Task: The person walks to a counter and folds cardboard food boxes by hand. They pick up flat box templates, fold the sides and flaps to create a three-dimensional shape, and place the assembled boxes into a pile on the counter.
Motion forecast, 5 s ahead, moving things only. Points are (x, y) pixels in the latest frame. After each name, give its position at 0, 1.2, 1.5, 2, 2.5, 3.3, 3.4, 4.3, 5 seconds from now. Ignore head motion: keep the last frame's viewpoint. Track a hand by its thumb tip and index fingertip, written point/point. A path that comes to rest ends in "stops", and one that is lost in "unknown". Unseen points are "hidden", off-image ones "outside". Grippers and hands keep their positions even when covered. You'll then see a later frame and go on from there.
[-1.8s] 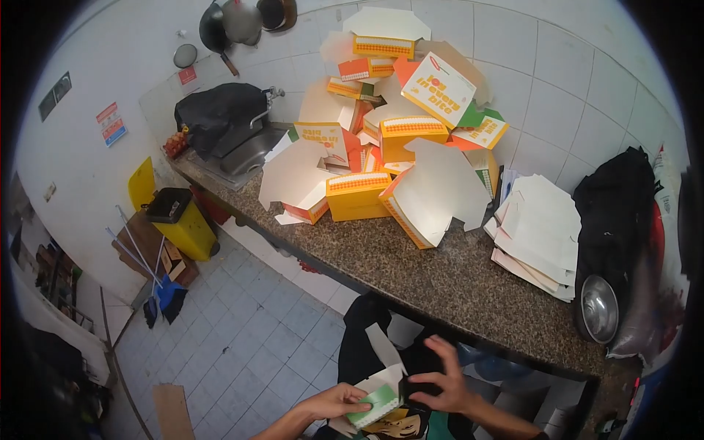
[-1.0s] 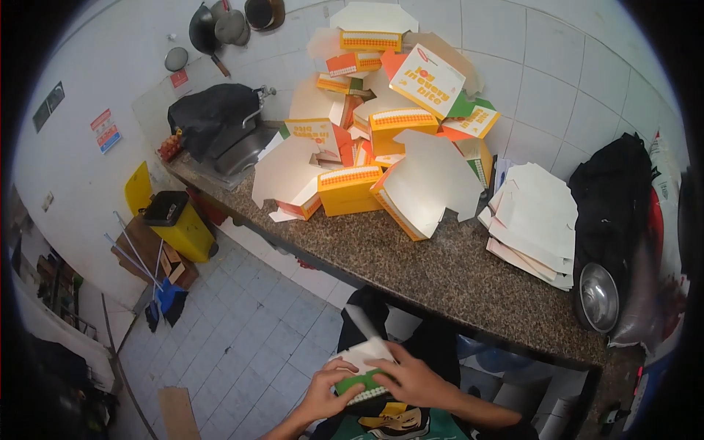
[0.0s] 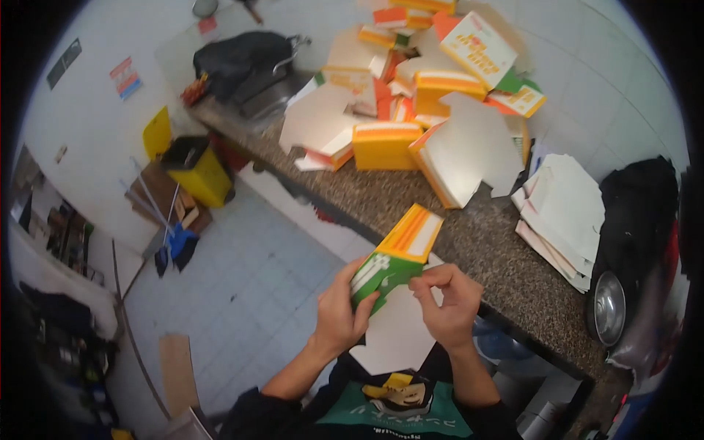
printed cardboard food box: (396, 280) (329, 109) stops
printed cardboard food box: (565, 211) (565, 211) (570, 205) (578, 205) (549, 210) (415, 366) (415, 364) (427, 365) (505, 292)
left hand: (372, 287)/(356, 255) (303, 160)/(307, 159) (307, 200)/(313, 203) (390, 294)/(389, 286) (432, 316)/(429, 284) (415, 392)/(418, 394) (414, 390)/(418, 394) (403, 385)/(398, 375) (454, 338)/(419, 281)
right hand: (410, 281)/(416, 282) (529, 242)/(539, 225) (544, 245)/(549, 223) (557, 234)/(557, 224) (572, 285)/(565, 271) (417, 390)/(423, 372) (430, 376)/(436, 371) (431, 375)/(449, 373) (441, 337)/(461, 313)

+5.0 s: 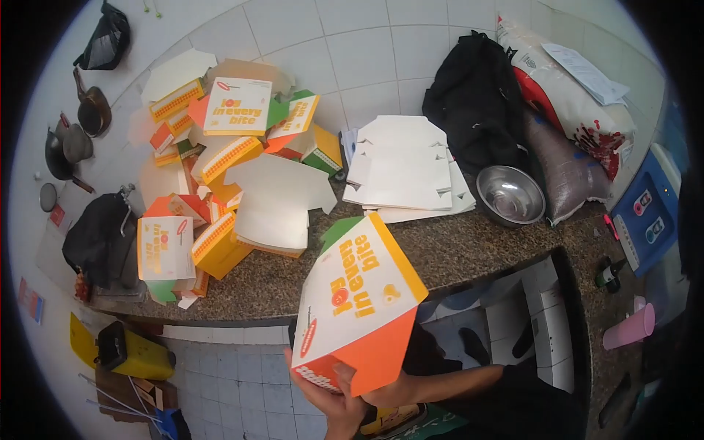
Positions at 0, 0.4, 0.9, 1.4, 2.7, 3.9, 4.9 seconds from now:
printed cardboard food box: (354, 302) (351, 300) (314, 376) (335, 379) (331, 378) (302, 364) (174, 233)
left hand: (351, 364)/(288, 345) (321, 375)/(269, 356) (288, 396)/(263, 369) (319, 405)/(322, 383) (326, 413)/(329, 402) (292, 384)/(254, 369) (182, 269)/(162, 258)
right hand: (338, 372)/(334, 345) (353, 357)/(341, 325) (351, 403)/(315, 386) (368, 399)/(356, 401) (339, 384)/(332, 370) (293, 379)/(294, 373) (400, 217)/(396, 205)

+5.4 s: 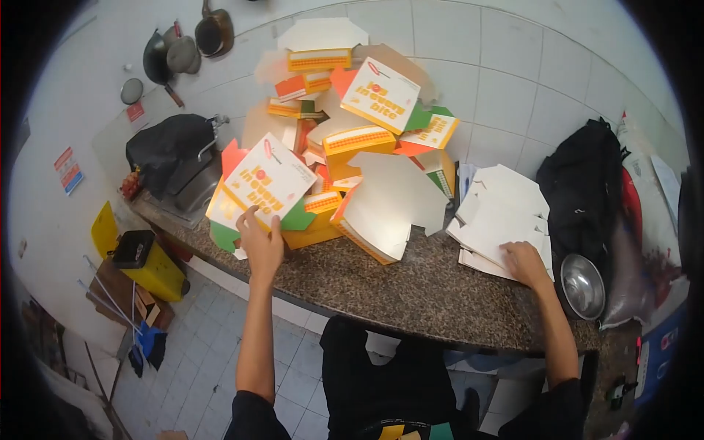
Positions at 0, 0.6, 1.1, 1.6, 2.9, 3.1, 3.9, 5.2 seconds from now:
printed cardboard food box: (503, 216) (507, 208) (504, 217) (546, 181) (394, 415) (380, 411) (427, 368) (358, 380)
left hand: (273, 215)/(254, 203) (307, 283)/(296, 271) (385, 382)/(382, 380) (393, 385)/(385, 371) (384, 439)/(391, 426) (373, 426)/(380, 409) outside/(351, 405) (333, 406)/(326, 386)
right hand: (501, 260)/(505, 246) (504, 238)/(509, 240) (514, 225)/(519, 229) (553, 228)/(553, 210) (408, 423)/(418, 421) (399, 425)/(413, 414) outside/(447, 414) (414, 420)/(399, 411)

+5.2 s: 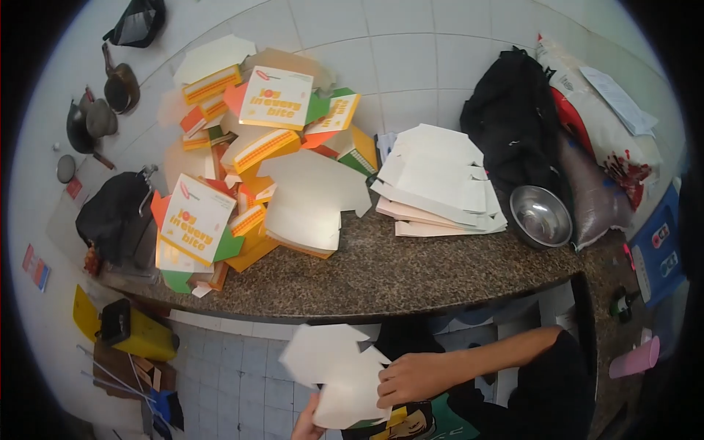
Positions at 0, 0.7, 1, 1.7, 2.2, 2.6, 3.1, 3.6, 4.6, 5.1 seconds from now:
printed cardboard food box: (339, 376) (367, 392) (347, 402) (333, 383) (364, 363) (363, 377) (347, 369) (162, 154) (217, 191) (238, 225)
left hand: (330, 407)/(318, 390) (368, 431)/(374, 426) (367, 411)/(367, 404) (379, 408)/(370, 393) (353, 409)/(336, 400) (336, 389)/(304, 366) (319, 399)/(283, 383) (265, 352)/(265, 333) (275, 343)/(263, 333) (217, 248)/(189, 243)
right hand: (404, 399)/(384, 396) (383, 394)/(383, 388) (379, 417)/(367, 411) (362, 398)/(368, 391) (378, 420)/(385, 409) (346, 386)/(343, 378) (326, 407)/(328, 400) (185, 164)/(172, 163) (431, 225)/(428, 208) (434, 200)/(434, 200)

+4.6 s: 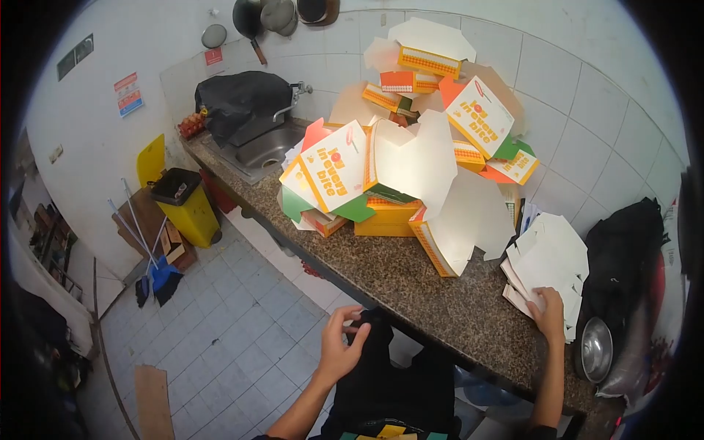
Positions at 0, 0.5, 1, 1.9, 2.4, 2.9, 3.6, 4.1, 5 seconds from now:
printed cardboard food box: (409, 162) (408, 203) (402, 157) (415, 131) stops
printed cardboard food box: (550, 262) (552, 260) (551, 260) (550, 262) (583, 254) (527, 307) (545, 287) (536, 295) (535, 308)
left hand: (366, 321)/(360, 306) (370, 206)/(344, 183) (332, 119)/(335, 118) (382, 119)/(380, 116) (332, 71)/(332, 73) (486, 350)/(505, 329) (541, 325)/(537, 287) (528, 304)/(527, 273) (510, 348)/(513, 302)
right hand: (529, 305)/(536, 290) (545, 287)/(544, 286) (545, 287)/(544, 287) (548, 284)/(547, 285) (602, 273)/(602, 278) (568, 352)/(569, 348) (530, 348)/(543, 345) (536, 320)/(542, 302) (546, 389)/(554, 377)

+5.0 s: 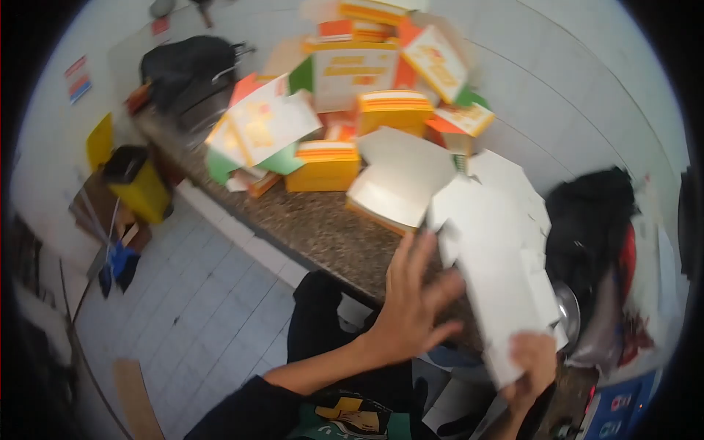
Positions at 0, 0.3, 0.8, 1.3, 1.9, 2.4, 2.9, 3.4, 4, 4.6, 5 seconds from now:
printed cardboard food box: (489, 269) (343, 360) (329, 395) (330, 388) (375, 345) (362, 333) (319, 345) (321, 370) (309, 379) (306, 405) (302, 373)
left hand: (459, 316)/(457, 263) (342, 404)/(348, 398) (354, 409)/(357, 417) (317, 409)/(323, 396) (337, 407)/(309, 362) (294, 366)/(269, 335) (266, 356)/(249, 324) (281, 377)/(292, 355) (323, 426)/(329, 421) (328, 423)/(333, 425) (303, 419)/(299, 407)
right hand: (505, 365)/(514, 351) (396, 429)/(401, 417) (366, 401)/(379, 403) (375, 388)/(388, 391) (350, 376)/(350, 367) (333, 347)/(338, 344) (293, 365)/(292, 345) (357, 403)/(342, 402) (335, 408)/(336, 405) (320, 404)/(313, 392) (325, 391)/(319, 383)

